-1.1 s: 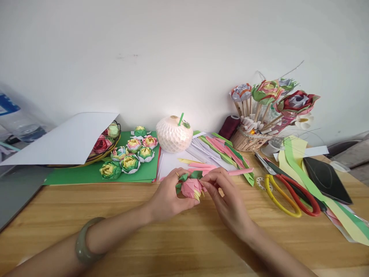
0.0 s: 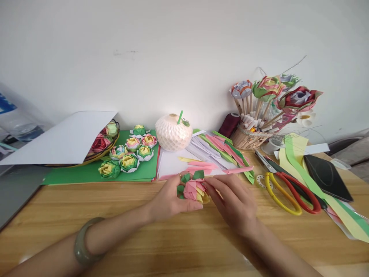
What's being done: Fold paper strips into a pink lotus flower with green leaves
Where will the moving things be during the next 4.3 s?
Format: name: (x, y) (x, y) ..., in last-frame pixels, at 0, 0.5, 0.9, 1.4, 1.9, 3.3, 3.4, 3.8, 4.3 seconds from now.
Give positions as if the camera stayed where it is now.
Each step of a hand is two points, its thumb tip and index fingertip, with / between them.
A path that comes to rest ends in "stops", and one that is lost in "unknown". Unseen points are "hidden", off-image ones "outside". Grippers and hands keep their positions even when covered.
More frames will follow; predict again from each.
pink paper lotus with green leaves: (193, 189) (193, 191) (192, 188) (193, 182) (191, 179) (190, 184) stops
left hand: (204, 205)/(201, 184) (204, 209)/(200, 183) (203, 203)/(200, 185) (194, 191)/(194, 176) (200, 190)/(193, 176) (188, 187)/(193, 172) (188, 186)/(193, 171) (187, 182)/(191, 170) (183, 180)/(195, 176)
right hand: (208, 186)/(203, 181) (206, 181)/(202, 188) (203, 181)/(203, 187) (215, 171)/(214, 176) (206, 181)/(200, 183) (200, 189)/(198, 194) (201, 190)/(198, 195) (200, 189)/(199, 196) (200, 187)/(200, 193)

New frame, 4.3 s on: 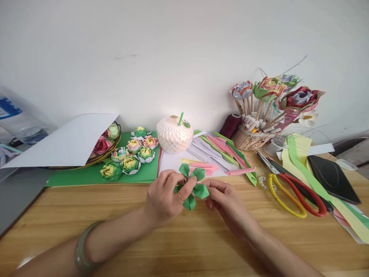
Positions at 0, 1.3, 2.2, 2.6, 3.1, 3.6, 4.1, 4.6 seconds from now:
left hand: (184, 182)/(196, 178) (186, 181)/(190, 171) (201, 197)/(194, 173) (202, 196)/(197, 180) (193, 180)/(194, 182) (198, 195)/(198, 181) (194, 189)/(197, 168) (188, 185)/(204, 183)
right hand: (201, 189)/(201, 196) (200, 184)/(201, 194) (210, 179)/(205, 175) (203, 182)/(205, 193) (204, 182)/(208, 193) (211, 177)/(210, 185) (201, 187)/(197, 189) (202, 192)/(202, 197)

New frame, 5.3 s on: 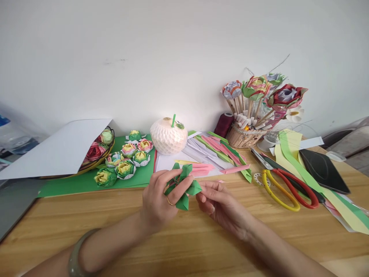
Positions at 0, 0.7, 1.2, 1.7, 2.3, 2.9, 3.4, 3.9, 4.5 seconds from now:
pink paper lotus with green leaves: (184, 186) (185, 187) (185, 182) (188, 189) (189, 184) (185, 178) (187, 183) (189, 184) (189, 184)
left hand: (181, 184)/(191, 178) (182, 185)/(192, 180) (191, 192)/(189, 169) (195, 196)/(192, 179) (187, 184)/(191, 178) (196, 192)/(190, 168) (186, 190)/(190, 167) (187, 190)/(192, 170) (185, 188)/(195, 173)
right hand: (198, 186)/(201, 199) (199, 190)/(198, 198) (206, 178)/(204, 185) (198, 181)/(202, 194) (205, 174)/(205, 183) (198, 185)/(195, 191) (197, 189)/(196, 192) (201, 185)/(202, 193) (195, 189)/(194, 196)

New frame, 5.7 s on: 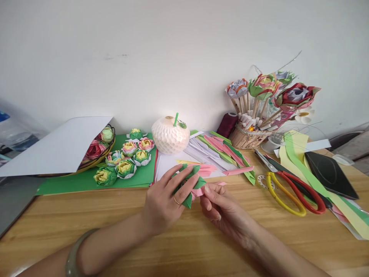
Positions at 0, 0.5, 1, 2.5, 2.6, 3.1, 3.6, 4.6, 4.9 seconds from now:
pink paper lotus with green leaves: (191, 185) (192, 186) (191, 189) (191, 184) (190, 182) (188, 177) (193, 180) (191, 194) (188, 184)
left hand: (189, 190)/(197, 177) (188, 192)/(200, 179) (200, 204)/(194, 180) (183, 174)/(194, 175) (183, 173)/(194, 172) (181, 172)/(189, 165) (185, 191)/(195, 173) (187, 180)/(197, 181) (183, 174)/(187, 163)
right hand: (203, 184)/(208, 205) (200, 184)/(206, 206) (204, 183)/(199, 176) (208, 182)/(202, 175) (210, 180)/(205, 172) (203, 182)/(198, 177) (206, 175)/(200, 177) (203, 183)/(194, 183) (205, 186)/(199, 189)

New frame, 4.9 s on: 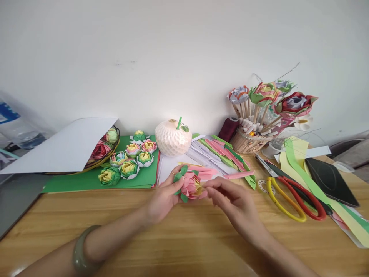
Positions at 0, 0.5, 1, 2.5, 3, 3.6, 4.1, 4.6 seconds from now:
pink paper lotus with green leaves: (190, 185) (188, 182) (191, 190) (188, 188) (189, 191) (191, 192) (190, 199) (189, 209)
left hand: (186, 175)/(189, 166) (183, 181)/(186, 165) (192, 198)/(198, 177) (189, 194)/(193, 178) (192, 198)/(197, 181) (193, 200)/(197, 179) (185, 178)/(199, 179) (193, 185)/(202, 204)
right hand: (206, 188)/(200, 191) (200, 194)/(192, 194) (197, 192)/(199, 202) (200, 190)/(197, 196) (198, 195)/(194, 196) (197, 195)/(200, 203) (205, 186)/(202, 193) (196, 198)/(196, 207)

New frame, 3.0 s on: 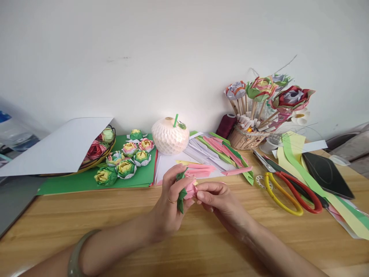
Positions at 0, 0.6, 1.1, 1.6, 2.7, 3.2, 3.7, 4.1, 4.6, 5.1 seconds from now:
pink paper lotus with green leaves: (187, 189) (188, 189) (188, 197) (187, 207) (183, 183) (184, 186) (190, 185) stops
left hand: (190, 196)/(194, 179) (191, 198)/(194, 177) (182, 176)/(197, 176) (191, 183)/(200, 201) (179, 177)/(184, 166) (182, 183)/(185, 169) (191, 193)/(190, 172) (188, 190)/(183, 170) stops
right hand: (196, 192)/(192, 194) (194, 193)/(197, 201) (202, 184)/(200, 190) (194, 196)/(194, 204) (195, 190)/(191, 192) (193, 193)/(194, 201) (203, 187)/(200, 190) (197, 182)/(198, 190) (197, 185)/(197, 193) (202, 184)/(196, 194)

